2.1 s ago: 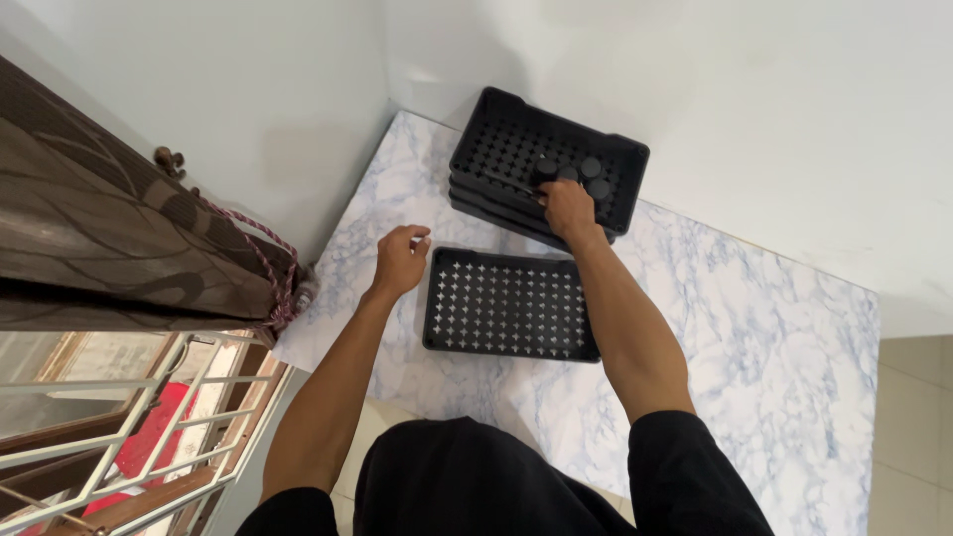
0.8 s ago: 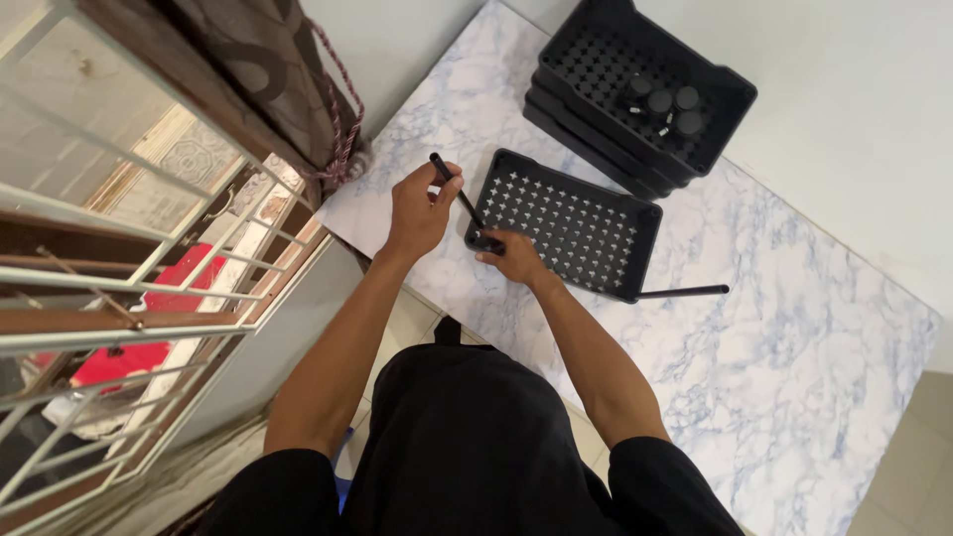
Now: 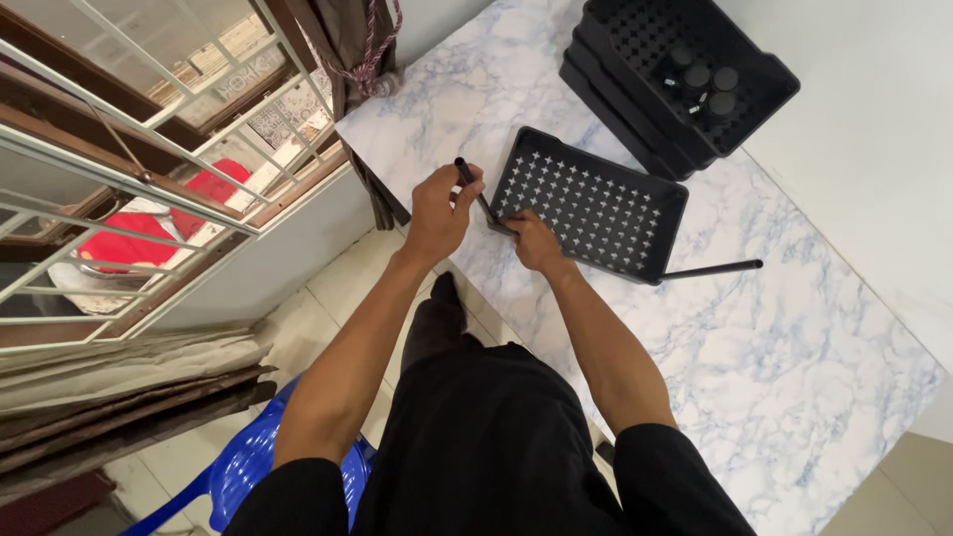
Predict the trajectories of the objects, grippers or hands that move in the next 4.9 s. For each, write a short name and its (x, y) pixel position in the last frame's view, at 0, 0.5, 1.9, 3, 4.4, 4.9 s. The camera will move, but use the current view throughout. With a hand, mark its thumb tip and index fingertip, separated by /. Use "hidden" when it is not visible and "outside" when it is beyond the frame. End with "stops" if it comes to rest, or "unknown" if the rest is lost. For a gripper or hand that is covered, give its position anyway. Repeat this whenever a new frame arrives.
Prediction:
black rod: (476, 192) (498, 201) (514, 199) stops
left hand: (480, 178)/(478, 167) (506, 197)/(505, 186) (522, 197)/(518, 183) (522, 197)/(523, 182) (521, 201)/(519, 187) (517, 204)/(522, 185)
right hand: (518, 238)/(502, 219) (518, 240)/(507, 227) (502, 228)/(507, 215) stops

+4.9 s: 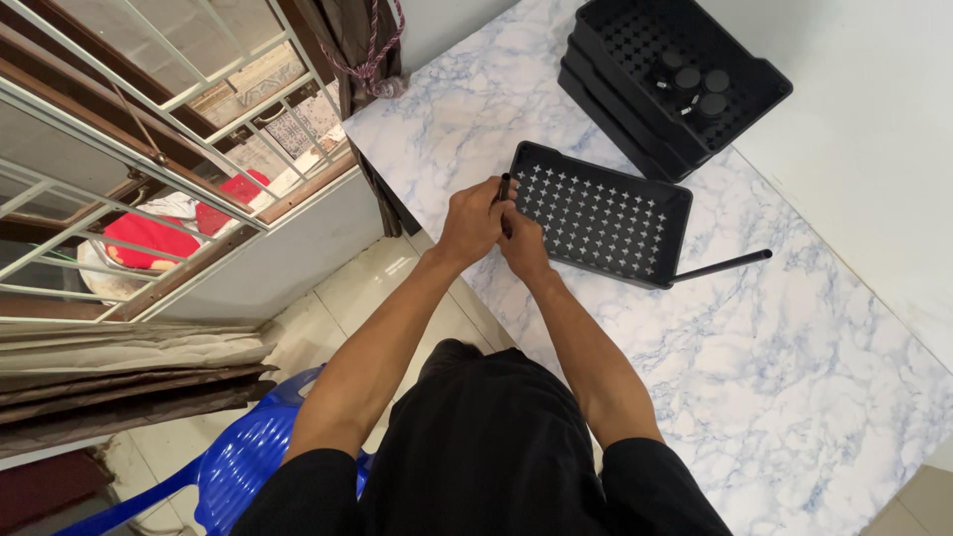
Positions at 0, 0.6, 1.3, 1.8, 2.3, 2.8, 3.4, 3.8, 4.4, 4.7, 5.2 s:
left hand: (504, 200)/(510, 183) (501, 205)/(508, 188) (513, 207)/(512, 190) (508, 213)/(510, 199) (510, 215)/(508, 201) (516, 219)/(509, 198) (513, 215)/(508, 200) (505, 217)/(505, 207) (503, 211)/(504, 199) (504, 212)/(503, 194) (497, 212)/(506, 202)

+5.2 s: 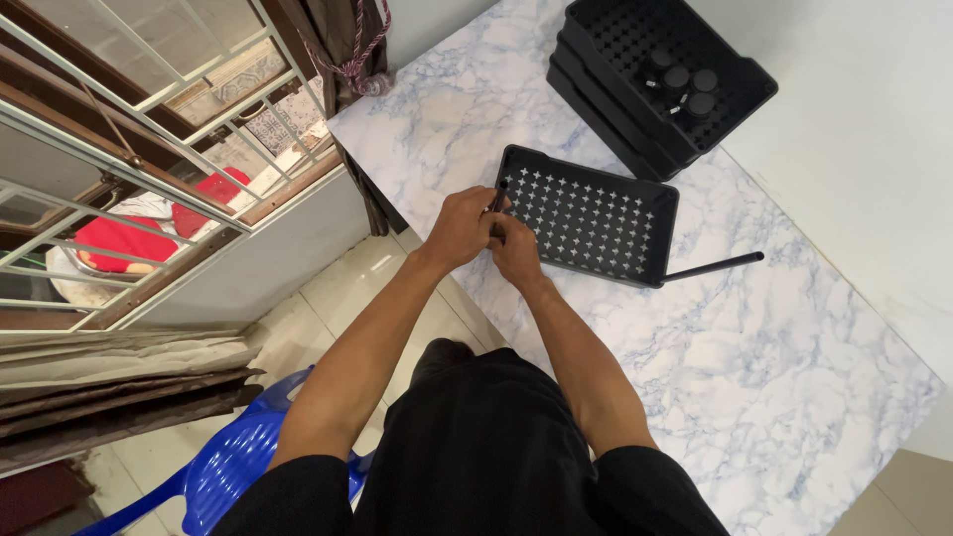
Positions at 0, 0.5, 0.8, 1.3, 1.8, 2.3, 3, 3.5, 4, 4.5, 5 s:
black perforated plastic tray: (584, 216) (584, 215) (585, 217) (585, 216) (586, 215) (584, 215) (585, 218) (583, 214) (581, 217) (567, 219) (527, 200)
black rod: (497, 204) (498, 203) (503, 205) (504, 202) (505, 205) (502, 208) (501, 215) (497, 216) (499, 220) (489, 237) (478, 260)
black rod: (715, 265) (715, 265) (715, 265) (715, 265) (715, 265) (715, 265) (715, 265) (715, 265) (715, 265) (710, 250) (669, 182)
left hand: (492, 213)/(501, 203) (497, 214)/(498, 197) (496, 215)/(505, 202) (513, 214)/(504, 192) (505, 215)/(509, 200) (506, 231)/(502, 201) (502, 226)/(502, 217) (496, 228)/(501, 219) (483, 236)/(496, 206) (448, 237)/(475, 211) (428, 232)/(449, 223)
right hand: (491, 236)/(489, 221) (494, 238)/(488, 225) (495, 238)/(492, 226) (488, 245)/(491, 231) (487, 247)/(495, 230) (492, 250)/(493, 233) (494, 251)/(495, 235) (494, 252)/(495, 234) (496, 257)/(495, 242) (486, 270)/(485, 255) (480, 284)/(466, 269)

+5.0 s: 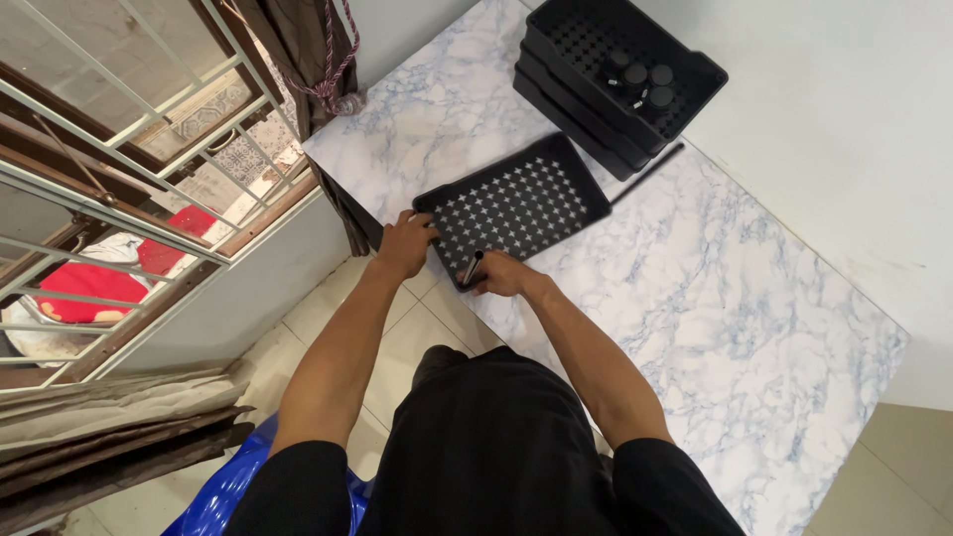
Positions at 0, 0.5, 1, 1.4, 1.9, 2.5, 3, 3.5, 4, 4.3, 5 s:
black perforated plastic tray: (512, 207) (484, 195) (462, 187) (470, 193) (484, 194) (491, 203) (500, 195) (509, 195) stops
black rod: (471, 270) (485, 267) (523, 237) (564, 223) (598, 195) (614, 187) (620, 141) (622, 129) stops
black rod: (646, 174) (597, 116) (523, 54) (500, 53) (476, 55) (472, 63) (443, 72) (445, 61) stops
left hand: (419, 248)/(438, 237) (420, 256)/(413, 254) (449, 274)/(435, 276) (485, 280)/(474, 282) (543, 274)/(532, 275) (453, 237)/(455, 228) (483, 235)/(473, 237) (508, 172)/(512, 169) (568, 80)/(579, 77) (576, 77)/(580, 81) (582, 55)/(584, 58)
right hand: (475, 293)/(460, 280) (492, 286)/(484, 272) (522, 248)/(519, 223) (553, 250)/(539, 248) (559, 241)/(570, 228) (547, 256)/(574, 224) (567, 234)/(590, 215) (618, 174)/(615, 174) (646, 108)/(644, 104) (620, 106)/(619, 104) (616, 125)/(616, 119)

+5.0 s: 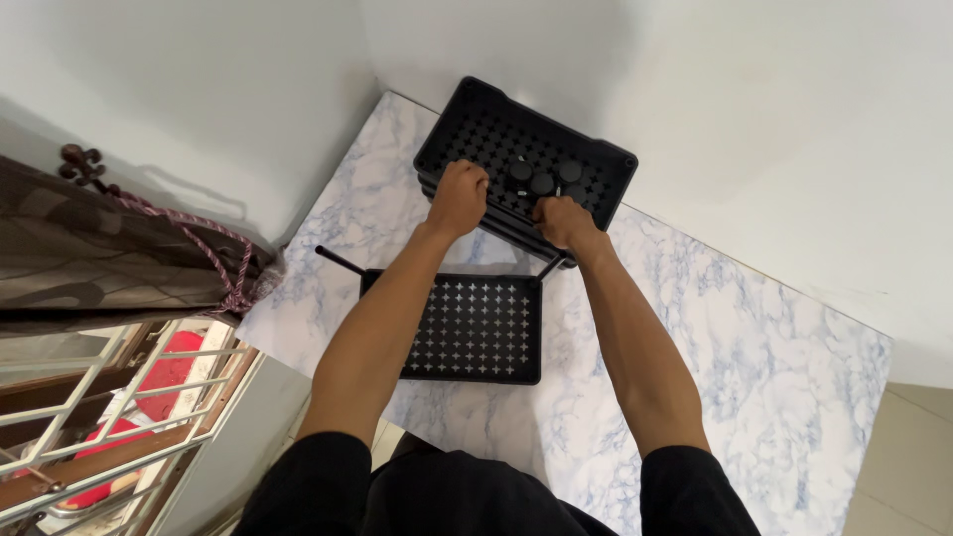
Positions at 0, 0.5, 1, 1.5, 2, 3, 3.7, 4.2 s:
black perforated plastic tray: (459, 328) (459, 328) (459, 328) (459, 328) (435, 318) (409, 302) stops
black rod: hidden (510, 155) (479, 208) (454, 336) (473, 392) (479, 406) (492, 416) (500, 418)
left hand: (482, 182)/(486, 182) (460, 212)/(460, 204) (457, 259)/(430, 215) (451, 350)/(447, 341) (472, 378)/(465, 368) (482, 396)/(474, 389) (494, 408)/(491, 398) (516, 420)/(505, 403)
right hand: (541, 228)/(540, 218) (553, 210)/(551, 197) (540, 269)/(532, 250) (495, 369)/(484, 355) (529, 392)/(518, 368) (499, 387)/(494, 369) (494, 394)/(495, 373) (494, 385)/(493, 379)

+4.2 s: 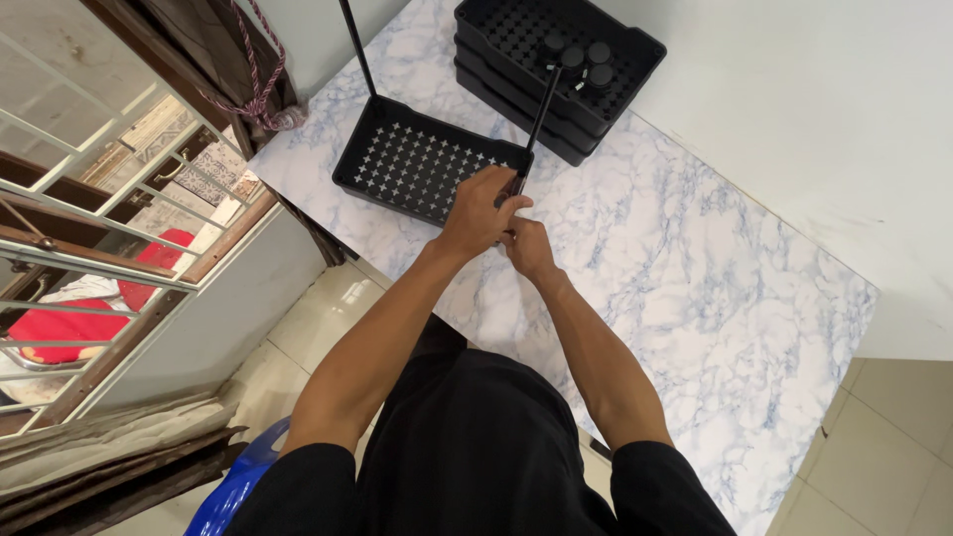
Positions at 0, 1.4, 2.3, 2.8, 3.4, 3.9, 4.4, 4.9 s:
left hand: (528, 201)/(521, 180) (517, 206)/(516, 192) (532, 200)/(531, 186) (532, 199)/(530, 188) (529, 201)/(528, 187) (537, 206)/(528, 191) (534, 203)/(529, 190) (535, 202)/(527, 199)
right hand: (502, 235)/(502, 229) (497, 241)/(501, 232) (509, 238)/(513, 225) (508, 237)/(510, 228) (507, 240)/(510, 229) (514, 234)/(513, 226) (515, 234)/(514, 224) (515, 235)/(520, 214)

